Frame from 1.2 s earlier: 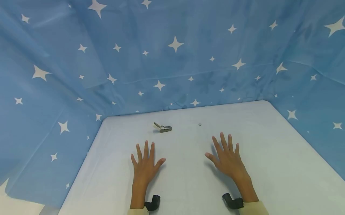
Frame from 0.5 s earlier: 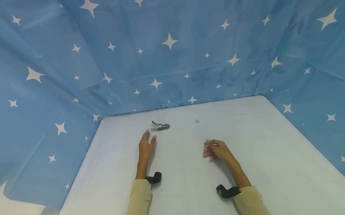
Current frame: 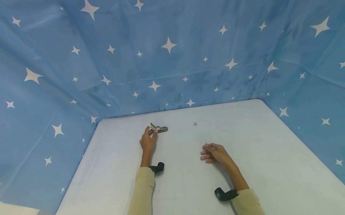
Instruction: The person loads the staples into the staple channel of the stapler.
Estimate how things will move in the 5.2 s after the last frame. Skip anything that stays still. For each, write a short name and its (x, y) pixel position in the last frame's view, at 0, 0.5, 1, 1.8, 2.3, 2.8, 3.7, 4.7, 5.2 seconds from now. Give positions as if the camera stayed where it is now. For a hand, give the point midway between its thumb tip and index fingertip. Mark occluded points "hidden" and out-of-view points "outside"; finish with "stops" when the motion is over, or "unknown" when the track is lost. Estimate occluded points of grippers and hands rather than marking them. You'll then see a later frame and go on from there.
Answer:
small white and metal stapler: (159, 129) (161, 129) (173, 132) stops
left hand: (156, 128) (158, 129) (169, 131) stops
right hand: (207, 147) (207, 147) (207, 147) (207, 147) (204, 140) (202, 129) (198, 125) stops

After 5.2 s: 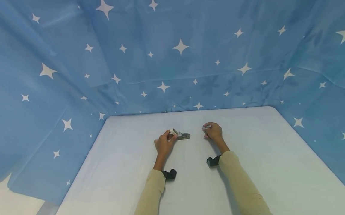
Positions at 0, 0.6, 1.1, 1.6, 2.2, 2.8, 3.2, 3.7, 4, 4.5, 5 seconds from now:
short strip of metal staples: (204, 128) (204, 129) (202, 131) (198, 133) (185, 134) (184, 135) (184, 135) hidden hidden hidden hidden
right hand: (207, 128) (208, 128) (206, 131) (202, 132) (189, 135) stops

